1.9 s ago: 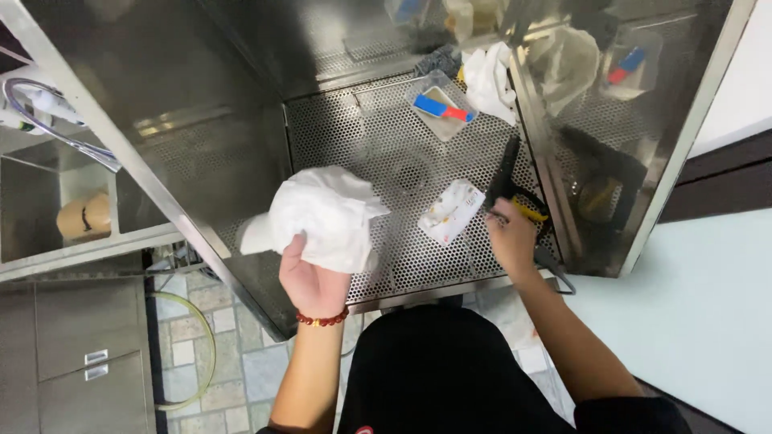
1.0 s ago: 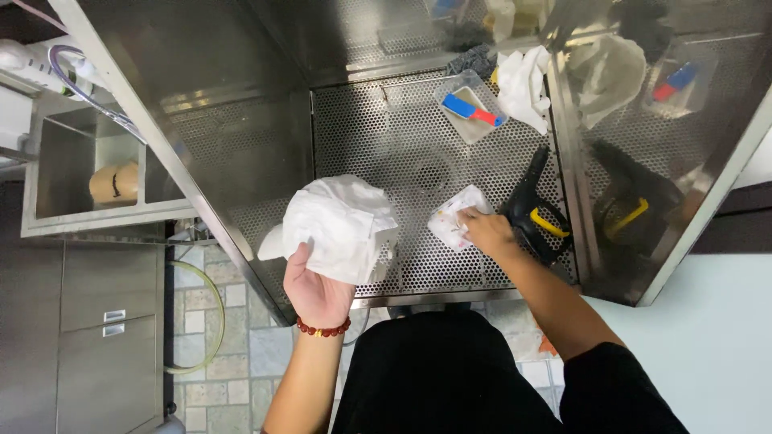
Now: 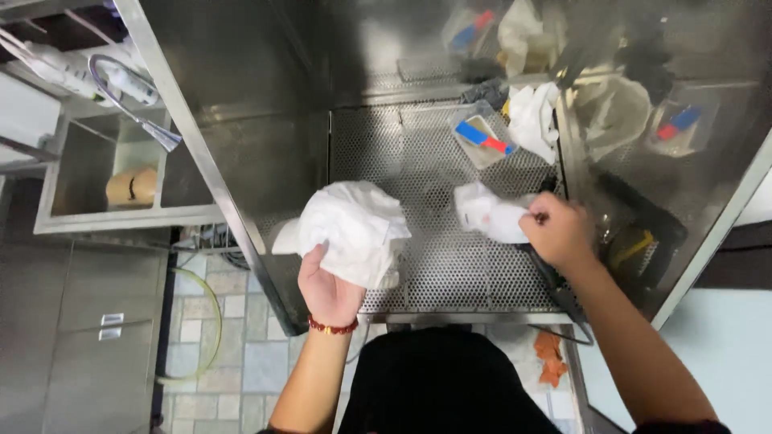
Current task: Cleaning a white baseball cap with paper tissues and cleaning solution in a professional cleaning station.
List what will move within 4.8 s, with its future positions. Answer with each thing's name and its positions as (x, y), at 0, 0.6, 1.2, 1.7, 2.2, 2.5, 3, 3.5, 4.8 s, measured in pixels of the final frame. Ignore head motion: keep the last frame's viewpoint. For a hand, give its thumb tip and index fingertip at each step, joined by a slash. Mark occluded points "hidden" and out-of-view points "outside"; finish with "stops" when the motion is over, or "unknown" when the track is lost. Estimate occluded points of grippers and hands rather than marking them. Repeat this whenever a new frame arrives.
white baseball cap covered in tissue: (349, 233) (372, 234) (374, 215) (399, 239) (496, 260) (579, 328) (615, 368) (691, 395) outside
white paper tissue: (504, 221) (517, 224) (495, 258) (498, 322) (607, 383) outside outside outside outside
white plastic tissue packet: (472, 206) (543, 236) stops
left hand: (321, 248)/(337, 213) (318, 244)/(345, 210) (313, 224)/(361, 187) (314, 204)/(378, 181) (417, 182)/(481, 197) (557, 256)/(571, 255) (610, 299)/(651, 297) (693, 324)/(756, 348) outside
right hand: (526, 213)/(529, 209) (548, 243)/(548, 231) (501, 200)/(476, 198) (468, 212)/(445, 197) (597, 273)/(555, 237) (671, 377)/(645, 342) (702, 427)/(681, 391) outside outside

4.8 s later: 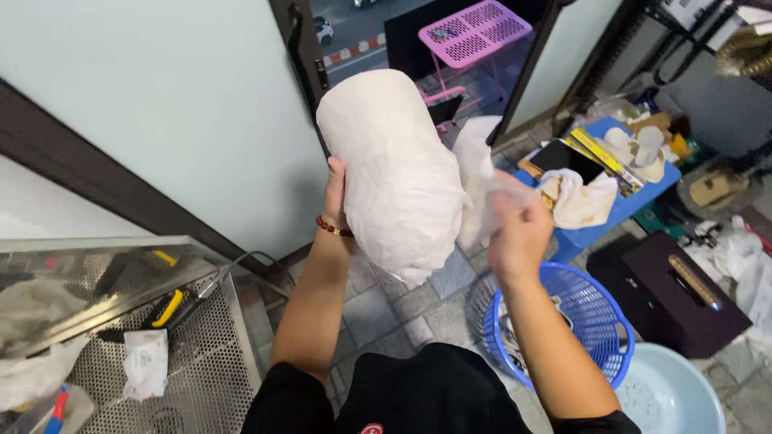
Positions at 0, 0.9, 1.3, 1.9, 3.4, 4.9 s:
white baseball cap covered in tissue: (393, 178) (318, 211) (309, 210) (304, 239) (309, 242) (318, 270)
white paper tissue: (479, 178) (396, 187) (409, 183) (398, 178) (362, 209) (393, 242)
left hand: (330, 160)/(377, 143) (245, 215)/(286, 164) (253, 206)/(291, 157) (263, 245)/(294, 201) (303, 345)/(320, 308) (315, 288)/(332, 275)
right hand: (491, 200)/(486, 191) (401, 157)/(375, 160) (430, 150)/(402, 157) (416, 137)/(386, 145) (298, 162)/(343, 204) (346, 221)/(340, 232)

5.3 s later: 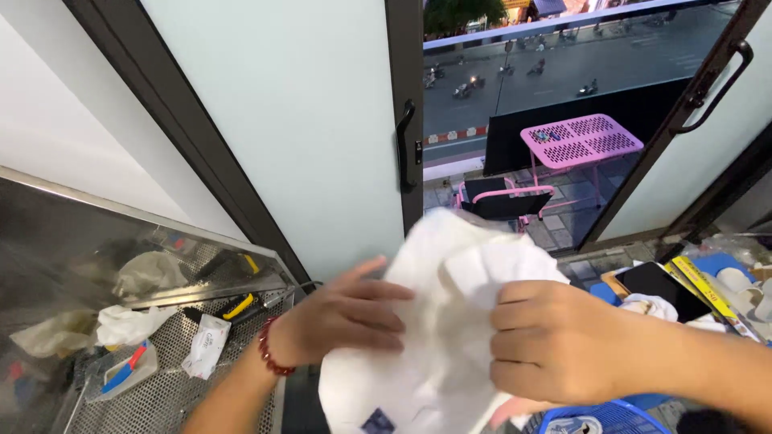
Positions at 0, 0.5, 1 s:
white baseball cap covered in tissue: (428, 332) (415, 288) (394, 292)
white paper tissue: (497, 271) (436, 244) (415, 271)
left hand: (379, 360)/(389, 361) (373, 325)/(374, 318) (373, 348)/(398, 308)
right hand: (512, 426)/(530, 376) (455, 307)/(480, 249) (436, 303)/(435, 271)

